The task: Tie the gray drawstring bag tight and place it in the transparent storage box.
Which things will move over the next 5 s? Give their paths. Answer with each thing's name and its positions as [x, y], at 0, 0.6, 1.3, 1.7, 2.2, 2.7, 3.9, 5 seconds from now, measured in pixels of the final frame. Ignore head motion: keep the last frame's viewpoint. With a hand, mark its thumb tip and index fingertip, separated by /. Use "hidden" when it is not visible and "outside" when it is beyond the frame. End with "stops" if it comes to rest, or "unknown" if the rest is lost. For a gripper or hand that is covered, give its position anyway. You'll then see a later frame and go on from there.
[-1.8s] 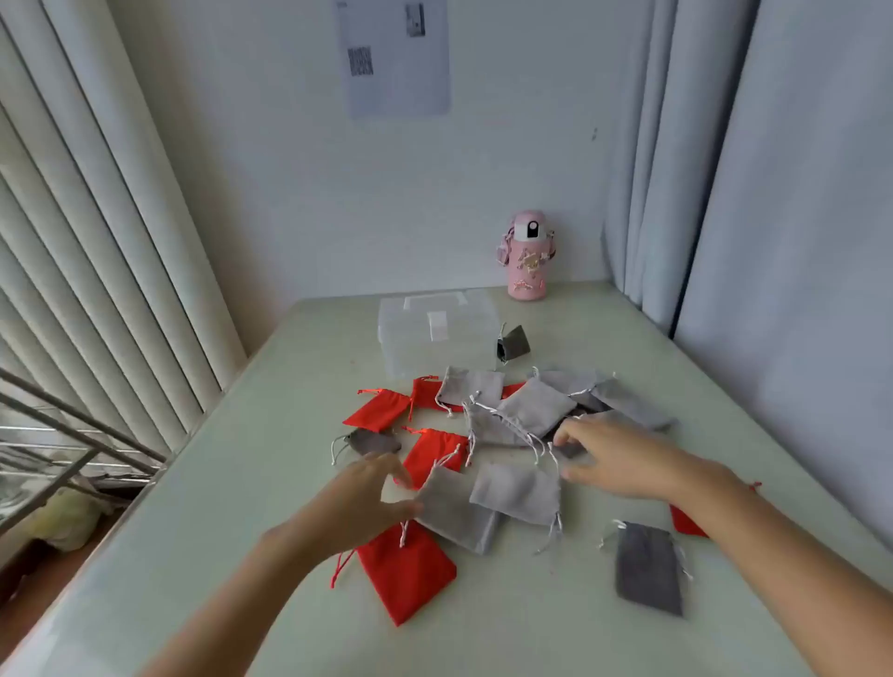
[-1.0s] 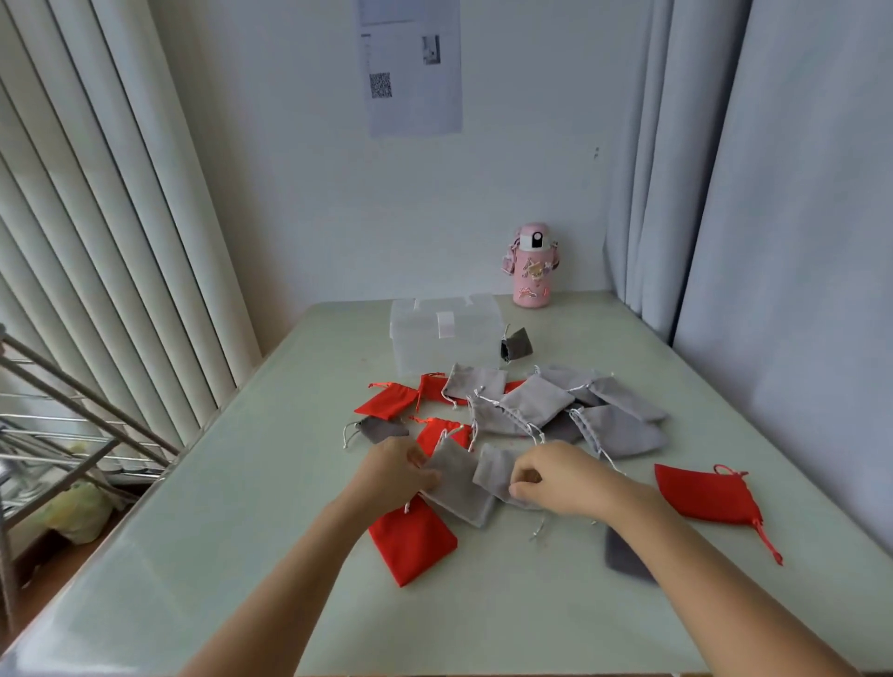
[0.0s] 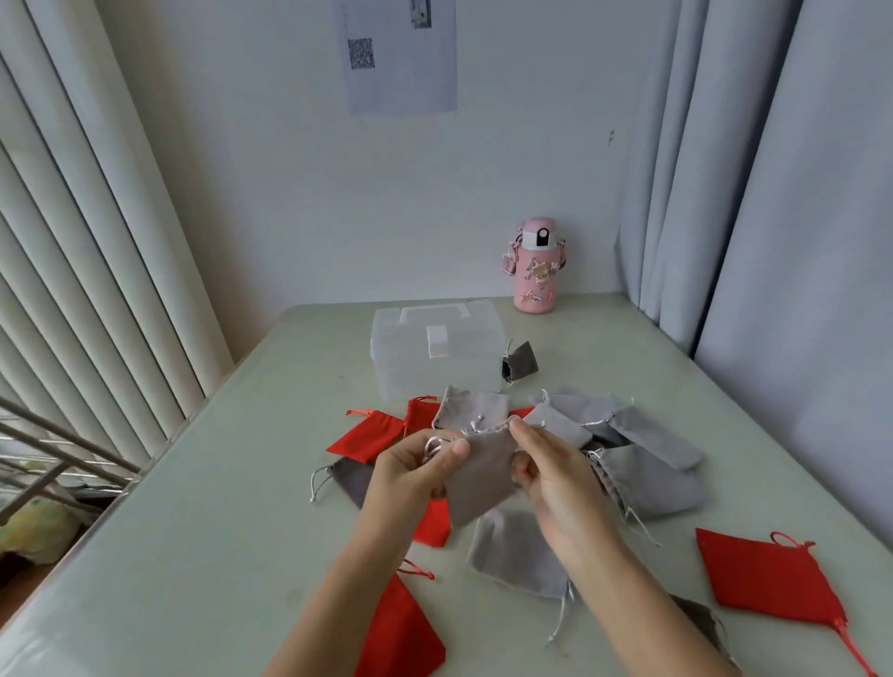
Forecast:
light gray drawstring bag: [477, 475] [472, 477] [501, 471] [492, 455] [455, 524] [459, 514] [454, 539] [456, 544]
left hand: [475, 443]/[472, 449] [429, 424]/[447, 444] [430, 440]/[437, 462] [379, 421]/[391, 456] [416, 429]/[431, 419] [417, 474]/[437, 465] [451, 460]/[462, 482] [473, 457]/[480, 489]
right hand: [510, 420]/[511, 441] [515, 433]/[507, 422] [571, 419]/[549, 412] [578, 413]/[577, 425] [525, 434]/[499, 429] [542, 462]/[515, 466] [479, 463]/[454, 441] [460, 471]/[469, 459]

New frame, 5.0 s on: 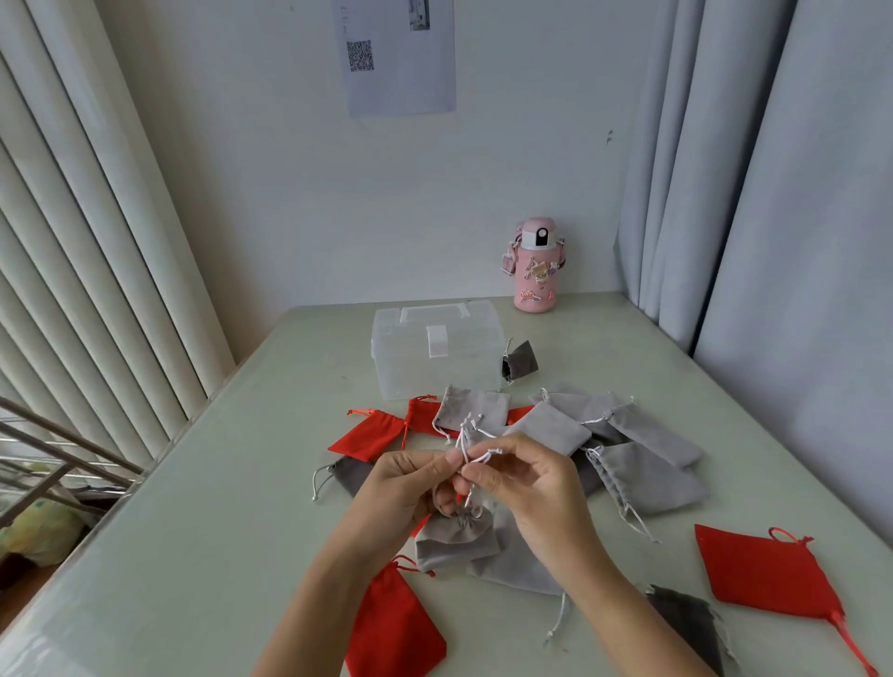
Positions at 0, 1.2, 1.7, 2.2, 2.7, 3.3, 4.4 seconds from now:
light gray drawstring bag: [456, 540] [478, 539] [472, 516] [485, 528] [489, 511] [489, 526] [484, 531]
left hand: [472, 454]/[479, 486] [475, 468]/[477, 460] [464, 437]/[490, 446] [430, 428]/[442, 446] [446, 448]/[452, 470] [461, 506]/[455, 514] [453, 447]/[463, 474]
right hand: [460, 468]/[468, 456] [475, 451]/[458, 480] [514, 429]/[492, 443] [533, 419]/[520, 435] [498, 453]/[498, 476] [490, 496]/[486, 500] [493, 457]/[487, 475]

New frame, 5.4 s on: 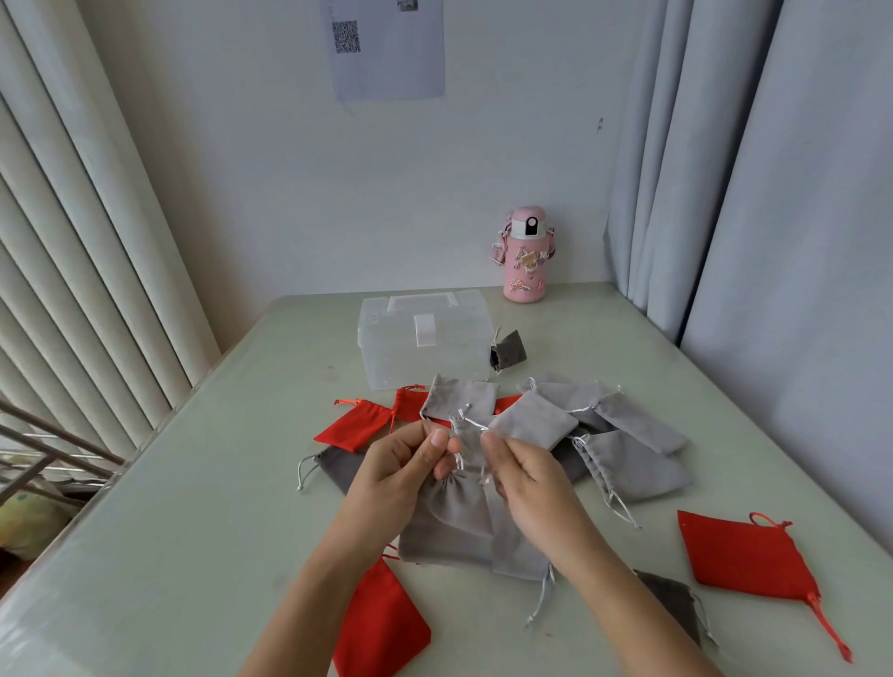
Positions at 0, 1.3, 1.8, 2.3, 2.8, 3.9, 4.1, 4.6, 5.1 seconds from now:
light gray drawstring bag: [449, 519] [468, 524] [466, 521] [467, 514] [472, 508] [492, 524] [494, 526] [489, 520] [469, 524]
left hand: [446, 433]/[463, 459] [467, 458]/[476, 479] [485, 476]/[495, 465] [482, 462]/[484, 481] [476, 457]/[484, 479] [475, 452]/[481, 479] [473, 450]/[481, 474] [465, 451]/[480, 473] [471, 449]/[474, 481]
right hand: [482, 432]/[497, 480] [465, 470]/[454, 450] [470, 465]/[457, 450] [472, 458]/[457, 442] [484, 453]/[458, 441] [474, 479]/[485, 460] [472, 477]/[489, 468] [469, 470]/[476, 454] [460, 470]/[453, 462]

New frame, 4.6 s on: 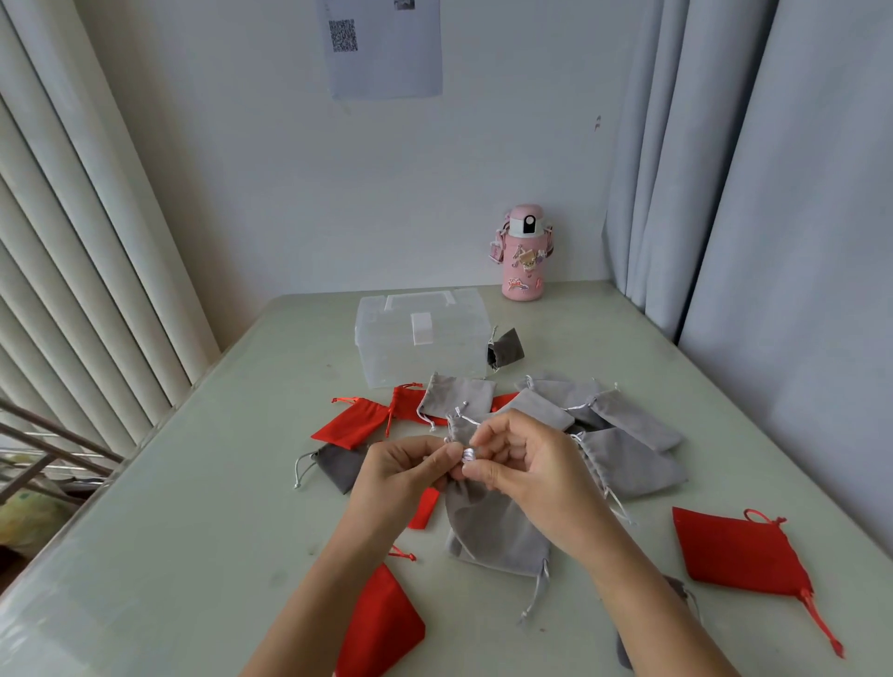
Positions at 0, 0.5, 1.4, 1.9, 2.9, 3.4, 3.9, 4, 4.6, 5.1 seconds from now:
light gray drawstring bag: [483, 516] [462, 521] [482, 539] [465, 505] [511, 481] [507, 470] [461, 410] [457, 398] [445, 419] [367, 377]
left hand: [459, 448]/[474, 470] [464, 446]/[468, 478] [464, 479]/[472, 473] [450, 442]/[448, 448] [469, 453]/[462, 451] [476, 461]/[469, 463] [462, 449]/[452, 440] [469, 456]/[459, 410] [450, 428]/[431, 353] [362, 361]/[347, 369]
right hand: [463, 467]/[470, 451] [454, 467]/[447, 459] [471, 474]/[466, 491] [479, 427]/[462, 464] [497, 423]/[492, 436] [513, 410]/[506, 428] [501, 399]/[484, 406] [487, 388]/[475, 402] [463, 381]/[471, 397] [431, 354]/[418, 295]

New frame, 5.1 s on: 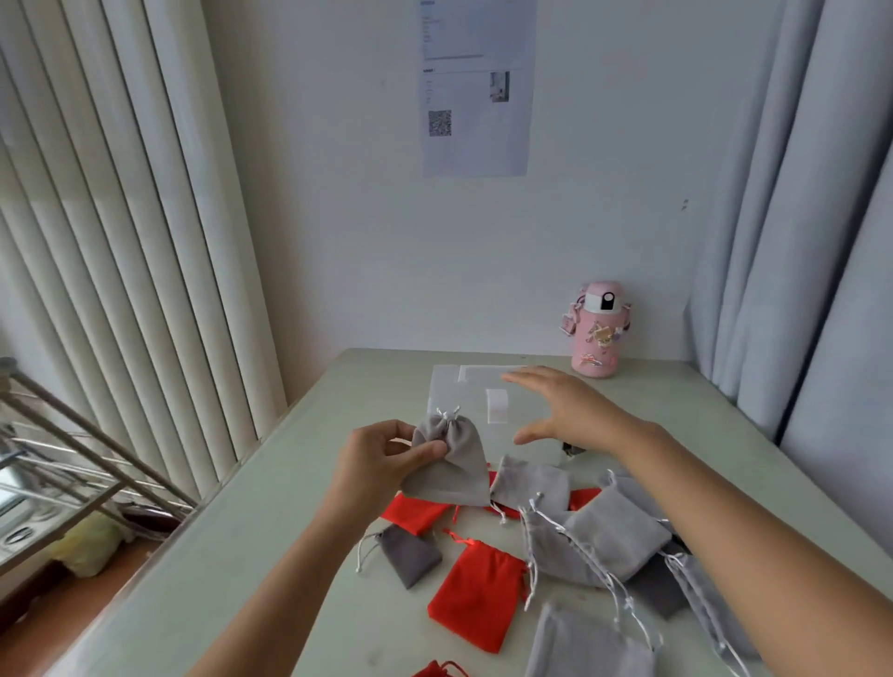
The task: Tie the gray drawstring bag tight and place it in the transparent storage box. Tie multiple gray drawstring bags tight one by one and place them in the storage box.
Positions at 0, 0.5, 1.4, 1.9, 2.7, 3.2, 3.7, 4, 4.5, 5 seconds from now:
light gray drawstring bag: [449, 463] [431, 464] [458, 417] [462, 423] [460, 423] [381, 401] [258, 478] [223, 510] [253, 518] [272, 530]
transparent storage box: [495, 412] [493, 410] [501, 406] [504, 409] [505, 418] [432, 392] [324, 459] [296, 502] [318, 513] [335, 516]
small dark gray pouch: [410, 554] [410, 554] [410, 554] [410, 554] [410, 554] [410, 554] [410, 554] [404, 559] [472, 614] [483, 636]
small red drawstring pouch: [414, 512] [414, 512] [414, 512] [414, 512] [414, 512] [414, 512] [414, 512] [420, 503] [468, 551] [482, 564]
red drawstring pouch: [479, 595] [479, 595] [479, 595] [479, 595] [479, 595] [479, 595] [479, 595] [479, 595] [542, 662] outside
left hand: [445, 446]/[429, 453] [428, 451]/[429, 454] [444, 409]/[449, 413] [446, 406]/[435, 418] [452, 401]/[440, 410] [377, 371]/[357, 367] [263, 446]/[239, 466] [213, 465]/[192, 488] [240, 486]/[228, 502] [261, 495]/[247, 503]
right hand: [511, 440]/[500, 373] [496, 449]/[494, 401] [509, 325]/[505, 337] [502, 314]/[513, 325] [527, 432]/[537, 436] [454, 410]/[463, 417] [391, 477]/[413, 459] [393, 562]/[392, 529] [465, 609]/[458, 582] [534, 504]/[538, 486]

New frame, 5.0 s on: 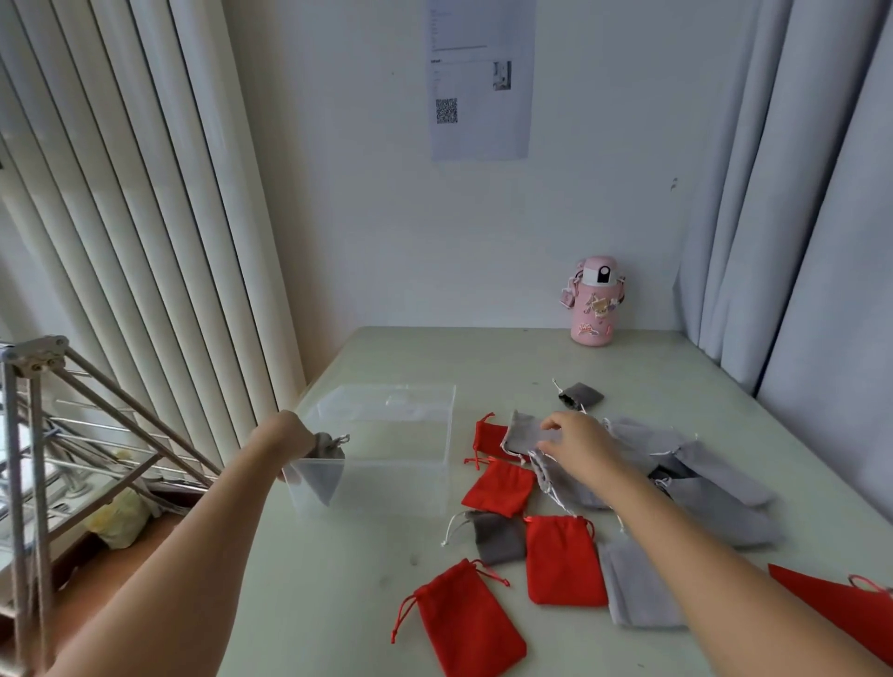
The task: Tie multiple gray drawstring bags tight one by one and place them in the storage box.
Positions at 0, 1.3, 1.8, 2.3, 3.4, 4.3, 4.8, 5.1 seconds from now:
light gray drawstring bag: [533, 436] [539, 389] [552, 472] [542, 485] [558, 517] [561, 511] [565, 502] [566, 503]
left hand: [307, 442]/[297, 446] [502, 388]/[501, 417] [538, 423]/[550, 436] [503, 431]/[525, 432] [537, 451]/[559, 472] [561, 453]/[569, 484] [563, 461]/[565, 477] [543, 472]/[555, 467]
right hand: [541, 445]/[543, 431] [557, 381]/[563, 378] [600, 419]/[573, 447] [595, 441]/[577, 442] [580, 450]/[557, 453] [554, 473]/[549, 433] [571, 463]/[556, 468] [584, 452]/[562, 474]

